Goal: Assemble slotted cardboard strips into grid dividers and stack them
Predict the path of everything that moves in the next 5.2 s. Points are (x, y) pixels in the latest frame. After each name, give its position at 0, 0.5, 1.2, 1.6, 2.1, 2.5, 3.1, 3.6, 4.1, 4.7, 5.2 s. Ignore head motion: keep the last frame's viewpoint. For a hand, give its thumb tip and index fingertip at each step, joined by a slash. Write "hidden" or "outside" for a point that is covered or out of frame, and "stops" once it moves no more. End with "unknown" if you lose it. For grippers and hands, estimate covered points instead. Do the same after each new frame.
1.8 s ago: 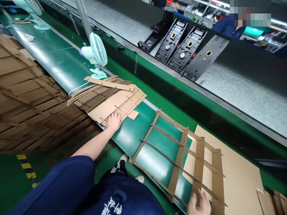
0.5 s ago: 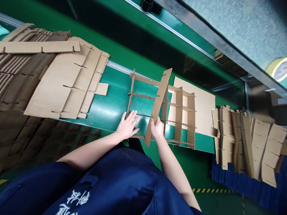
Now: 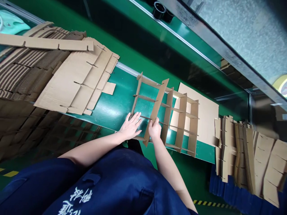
cardboard grid divider: (165, 116) (165, 117) (163, 116) (163, 114) (163, 113) (162, 113) (159, 114) (160, 115) (161, 114) (166, 124) (177, 120)
short slotted cardboard strip: (156, 110) (155, 110) (154, 112) (153, 113) (153, 114) (152, 114) (152, 109) (152, 108) (151, 108) (151, 114) (152, 110)
left hand: (142, 130)/(142, 120) (142, 130)/(142, 120) (142, 130)/(142, 120) (141, 129)/(142, 120) (142, 129)/(141, 120) (147, 134)/(143, 120) (147, 144)/(145, 137) (147, 142)/(147, 131) (148, 142)/(151, 130) (134, 115)/(137, 103) (132, 117)/(133, 116)
right hand: (152, 120)/(155, 117) (156, 107)/(162, 103) (158, 92)/(164, 88) (157, 89)/(159, 85) (156, 90)/(159, 87) (155, 94)/(161, 90) (154, 108)/(159, 103) (154, 106)/(158, 101) (150, 100)/(154, 93) (192, 134)/(193, 129) (193, 130)/(193, 132)

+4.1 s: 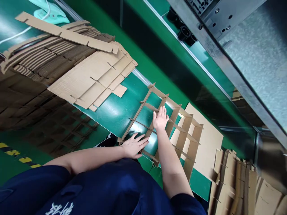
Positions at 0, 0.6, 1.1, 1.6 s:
cardboard grid divider: (163, 130) (164, 140) (176, 139) (91, 153)
short slotted cardboard strip: (155, 121) (152, 126) (154, 123) (78, 148)
left hand: (143, 156)/(149, 143) (136, 123)/(142, 111) (134, 124)/(135, 123) outside
right hand: (156, 112)/(161, 106) (189, 159)/(191, 153) (191, 156)/(190, 157) unknown

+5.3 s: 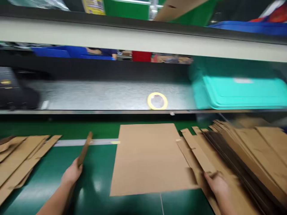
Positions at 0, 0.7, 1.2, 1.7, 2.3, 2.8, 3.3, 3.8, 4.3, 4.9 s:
short slotted cardboard strip: hidden (80, 154) (79, 154) (81, 149) (81, 155) (77, 159) (73, 162) (76, 158) (77, 158) (80, 156)
long slotted cardboard strip: (204, 162) (113, 142) (117, 140) (121, 139) stops
long slotted cardboard strip: hidden hidden hidden hidden (198, 161) (163, 158) (125, 154) (125, 151) (124, 160) (123, 158)
right hand: (204, 172)/(209, 173) (122, 142)/(126, 136) (124, 137)/(122, 134) (127, 138)/(123, 137) (191, 154)/(201, 155) unknown

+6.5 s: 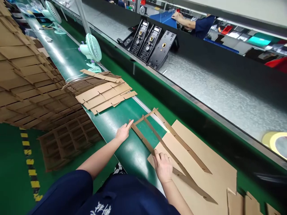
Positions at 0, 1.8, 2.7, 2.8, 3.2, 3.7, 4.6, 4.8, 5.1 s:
short slotted cardboard strip: (137, 122) (134, 125) (135, 123) (136, 122) (136, 122) (136, 123) (135, 112) (119, 89) (138, 115)
long slotted cardboard strip: (182, 142) (182, 142) (182, 142) (182, 142) (182, 142) (180, 141) (156, 136) (134, 148) (167, 137)
long slotted cardboard strip: (170, 152) (170, 152) (170, 152) (170, 152) (170, 152) (170, 152) (165, 152) (141, 146) (170, 150)
long slotted cardboard strip: (168, 164) (160, 166) (160, 166) (160, 166) (160, 166) (160, 166) (151, 149) (141, 138) (158, 151)
long slotted cardboard strip: hidden (185, 166) (154, 177) (154, 177) (152, 178) (149, 181) (144, 157) (151, 134) (152, 159)
left hand: (127, 129)/(132, 121) (117, 139)/(118, 133) (114, 140)/(116, 131) (114, 140)/(118, 131) (114, 140)/(116, 136) (118, 146)/(121, 138) (115, 131)/(113, 120) unknown
right hand: (155, 156)/(155, 151) (174, 178)/(186, 169) (147, 174)/(148, 164) (149, 173)/(148, 163) (146, 174)/(146, 167) (180, 151)/(187, 147) (181, 198)/(176, 189) (181, 199)/(172, 189) (191, 164)/(184, 161)

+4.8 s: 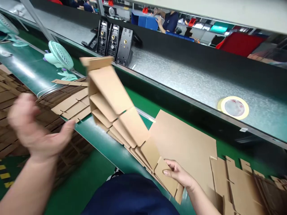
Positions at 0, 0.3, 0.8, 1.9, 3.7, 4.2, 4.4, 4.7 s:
short slotted cardboard strip: (92, 90) (121, 112) (122, 112) (119, 117) (121, 118) (119, 122) stops
long slotted cardboard strip: (123, 143) (155, 127) (166, 123) (161, 120) stops
long slotted cardboard strip: (126, 139) (152, 135) (154, 125) stops
long slotted cardboard strip: (128, 133) (146, 140) (145, 138) (146, 137) (146, 141) stops
long slotted cardboard strip: (134, 125) (140, 148) (135, 151) stops
short slotted cardboard strip: hidden hidden hidden hidden (94, 103) (94, 100) (95, 103) (106, 105)
right hand: (163, 171)/(157, 166) (174, 142)/(170, 143) (180, 136)/(178, 131) (168, 149)/(166, 146) unknown

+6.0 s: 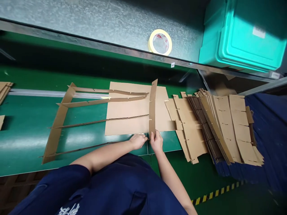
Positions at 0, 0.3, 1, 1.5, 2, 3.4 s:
long slotted cardboard strip: (105, 121) (105, 121) (104, 119) (103, 122) (102, 123) (101, 126)
long slotted cardboard strip: (99, 146) (99, 145) (111, 144) stops
short slotted cardboard strip: (152, 109) (145, 107) (150, 112) (148, 114) (148, 114) (151, 118)
left hand: (145, 141)/(145, 142) (144, 141)/(145, 141) (143, 119)/(145, 116) (144, 122)/(148, 117) (145, 124)/(149, 119) unknown
right hand: (152, 133)/(152, 131) (149, 133)/(149, 131) (150, 133)/(150, 132) (149, 134)/(148, 134) (150, 116)/(152, 111) (151, 114)/(153, 112)

